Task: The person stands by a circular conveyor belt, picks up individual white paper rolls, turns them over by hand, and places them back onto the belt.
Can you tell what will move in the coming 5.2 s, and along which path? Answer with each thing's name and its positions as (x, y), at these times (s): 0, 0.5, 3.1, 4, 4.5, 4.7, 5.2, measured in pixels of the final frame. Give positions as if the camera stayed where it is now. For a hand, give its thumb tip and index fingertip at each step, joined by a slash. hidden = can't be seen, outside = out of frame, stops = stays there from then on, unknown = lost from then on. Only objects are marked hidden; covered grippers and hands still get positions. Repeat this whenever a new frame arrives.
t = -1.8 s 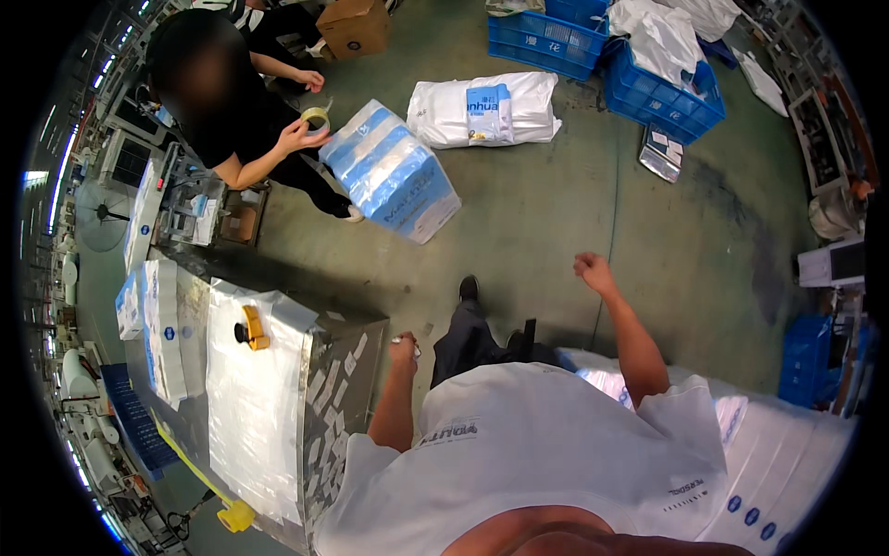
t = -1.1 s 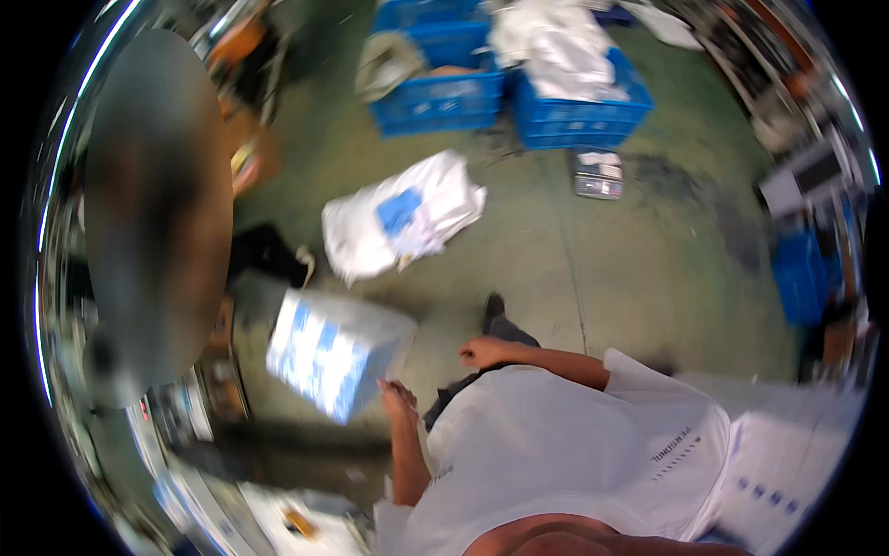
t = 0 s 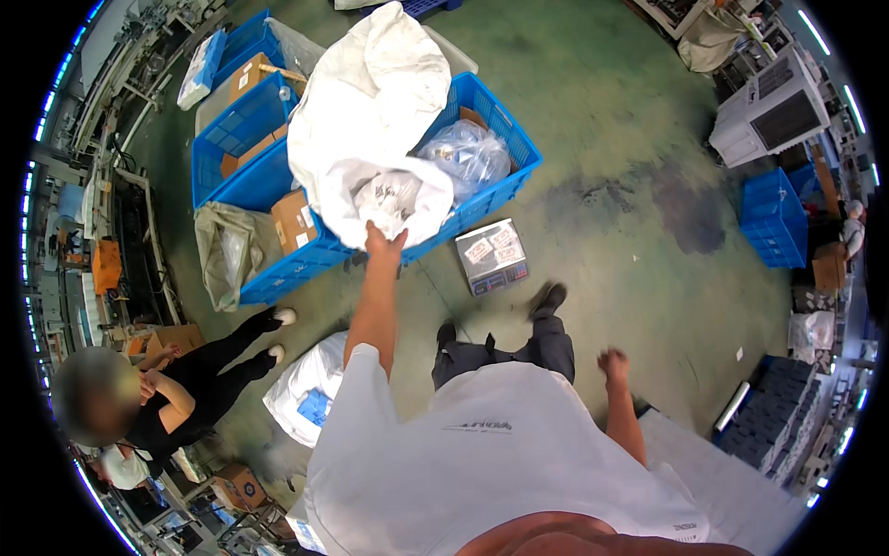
left hand: (374, 221)/(383, 229) (519, 249)/(516, 254) outside outside outside outside outside
right hand: (608, 350)/(606, 348) (659, 231)/(661, 234) outside outside outside outside outside

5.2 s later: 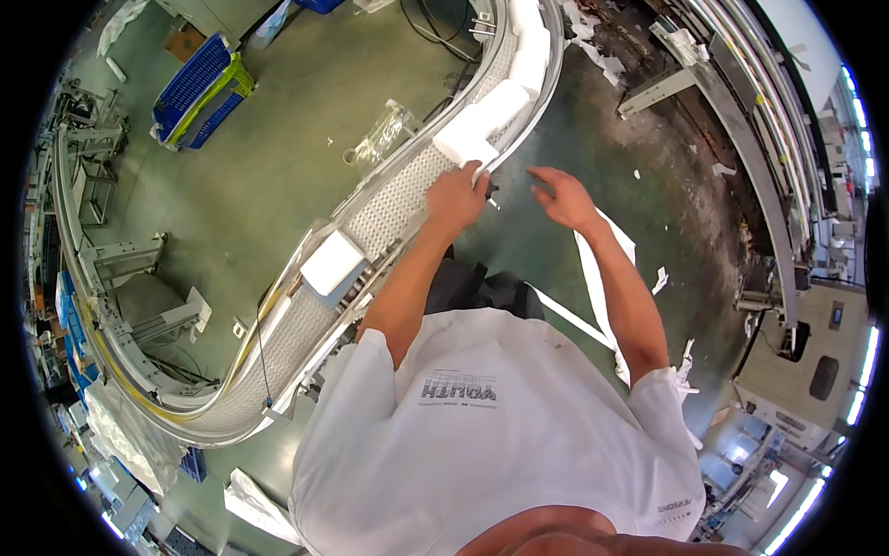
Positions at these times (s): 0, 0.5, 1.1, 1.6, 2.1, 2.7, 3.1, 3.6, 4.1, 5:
short white paper roll: (461, 147) (477, 151) (493, 155) (415, 238) (420, 292) (459, 227) (488, 248) (520, 280) (514, 265) (505, 261)
white paper roll: (501, 106) (501, 106) (501, 106) (500, 116) (474, 110) (449, 123) (442, 149) (473, 211) (465, 200) (458, 189)
left hand: (487, 177)/(477, 161) (492, 167)/(479, 164) (491, 160)/(462, 170) (405, 239)/(397, 248) (410, 313)/(410, 292) (435, 263)/(438, 216) (488, 266)/(431, 216) (464, 272)/(462, 216) (468, 272)/(462, 214) (458, 268)/(449, 217)
right hand: (538, 192)/(531, 172) (444, 164)/(447, 163) (455, 145)/(460, 146) (507, 124)/(482, 104) (514, 124)/(460, 72) (457, 92)/(426, 121) (447, 174)/(418, 112) (486, 163)/(441, 171) (517, 171)/(454, 150) (501, 155)/(449, 148)

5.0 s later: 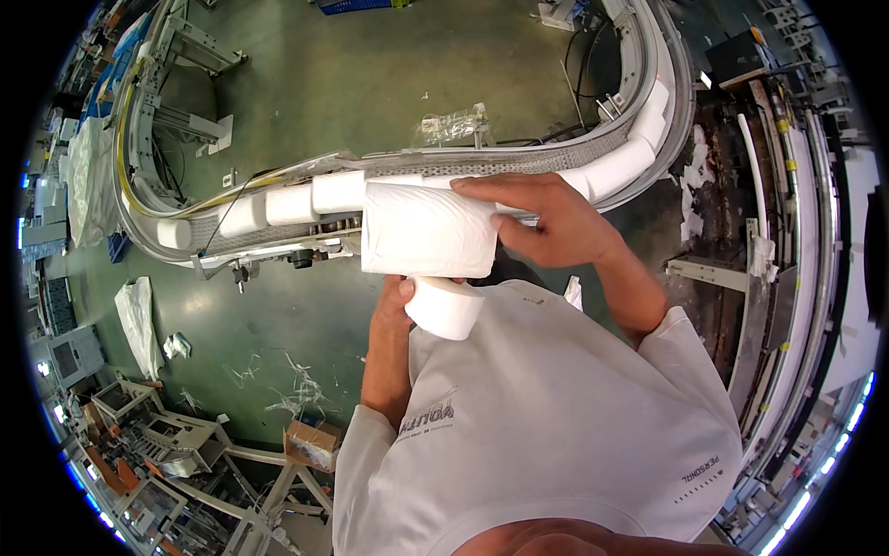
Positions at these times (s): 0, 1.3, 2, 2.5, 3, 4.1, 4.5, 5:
short white paper roll: (444, 307) (449, 292) (410, 283) (442, 261) (441, 271) (445, 273) (439, 265) (442, 288)
white paper roll: (429, 231) (457, 216) (406, 203) stops
left hand: (407, 282)/(440, 237) (425, 271)/(441, 233) (387, 283)/(402, 267) (449, 265)/(439, 238) (428, 254)/(438, 250) (424, 245)/(442, 244) (425, 235)/(438, 236) (424, 260)/(436, 260)
right hand: (504, 226)/(467, 189) (491, 230)/(476, 180) (475, 216)/(476, 195) (444, 281)/(458, 247) (444, 282)/(456, 250) (485, 258)/(480, 240) (600, 191)/(602, 181) (667, 139)/(668, 119)

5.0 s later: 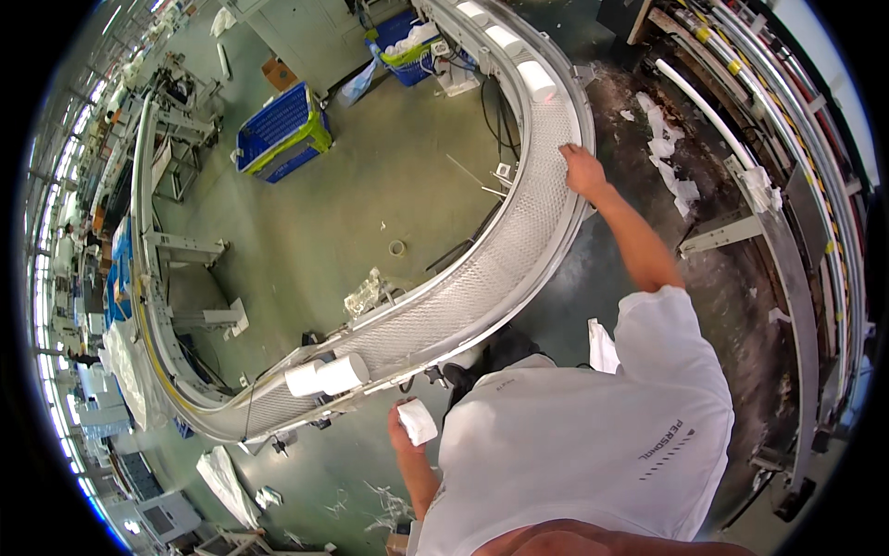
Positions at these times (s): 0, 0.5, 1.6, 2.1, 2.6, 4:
short white paper roll: (417, 421) hidden (458, 451) (458, 453) (458, 450) (444, 447)
white paper roll: (536, 79) (544, 168) (457, 269) (462, 279) (448, 290) (300, 381)
left hand: (393, 406)/(403, 402) (448, 465)/(459, 456) (439, 446)/(450, 438) (439, 447)/(447, 440) (441, 445)/(448, 438) (421, 441)/(435, 434)
right hand: (573, 171)/(563, 150) (562, 174)/(531, 163) (477, 265)/(443, 266) (481, 275)/(439, 277) (466, 332)/(426, 261) (461, 400)/(447, 386)

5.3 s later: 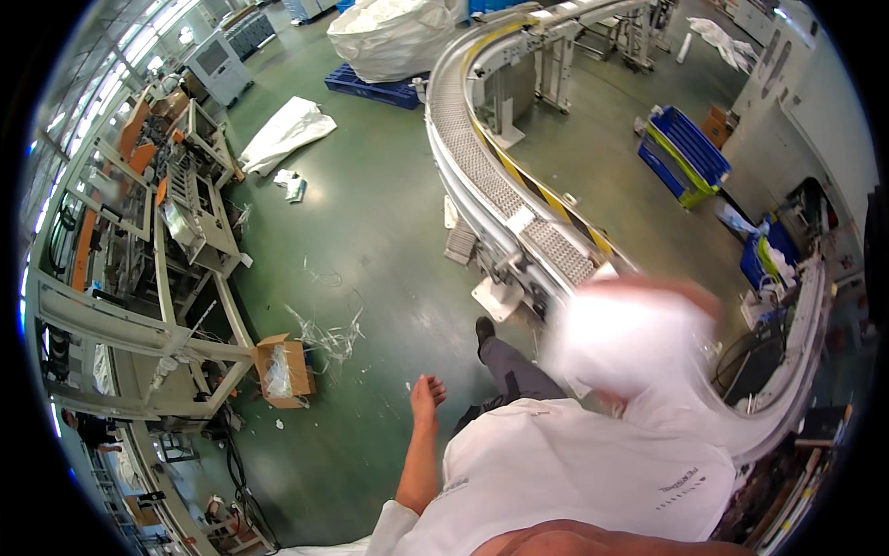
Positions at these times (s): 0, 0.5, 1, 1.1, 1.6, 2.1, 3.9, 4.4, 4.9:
left hand: (422, 377)/(434, 378) (380, 387)/(390, 389) (349, 304)/(352, 306) (349, 295)/(352, 297) (386, 338)/(387, 330) (421, 342)/(421, 342) (507, 353)/(504, 355) (675, 379)/(672, 342) (670, 378)/(665, 353)
right hand: (573, 321)/(633, 238) outside (490, 339)/(494, 339) (504, 373)/(504, 376) (473, 424)/(473, 425) (526, 435)/(520, 436) (685, 398)/(707, 369) (692, 396)/(679, 359) (690, 402)/(669, 362)

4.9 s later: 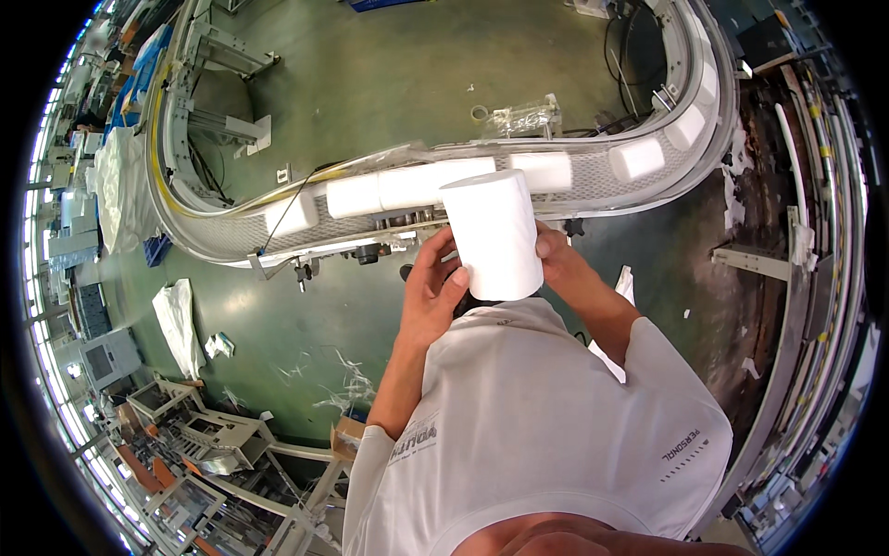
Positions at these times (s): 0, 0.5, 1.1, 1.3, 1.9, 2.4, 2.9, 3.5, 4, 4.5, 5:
white paper roll: (492, 235) (459, 226) (447, 240) (440, 244) (439, 248) (439, 243) (422, 239) (396, 248) (415, 267) (450, 204) (471, 185)
white paper roll: hidden hidden hidden hidden hidden hidden hidden (672, 141) (573, 172) (552, 171) (570, 177)
left hand: (466, 271)/(454, 228) (451, 267)/(417, 224) (421, 262)/(416, 226) (403, 261)/(411, 232) (398, 261)/(413, 241) (399, 252)/(413, 240) (387, 247)/(403, 237) (366, 259)/(374, 250) (383, 278)/(391, 268) (429, 206)/(416, 207) (464, 183)/(438, 187)
right hand: (540, 250)/(478, 219) (484, 263)/(479, 194) (484, 275)/(490, 190) (475, 281)/(482, 191) (475, 276)/(474, 202) (481, 241)/(504, 179) (458, 287)/(453, 259) (485, 268)/(476, 246) (570, 185)/(554, 153) (556, 196)/(552, 147) (558, 213)/(577, 148)

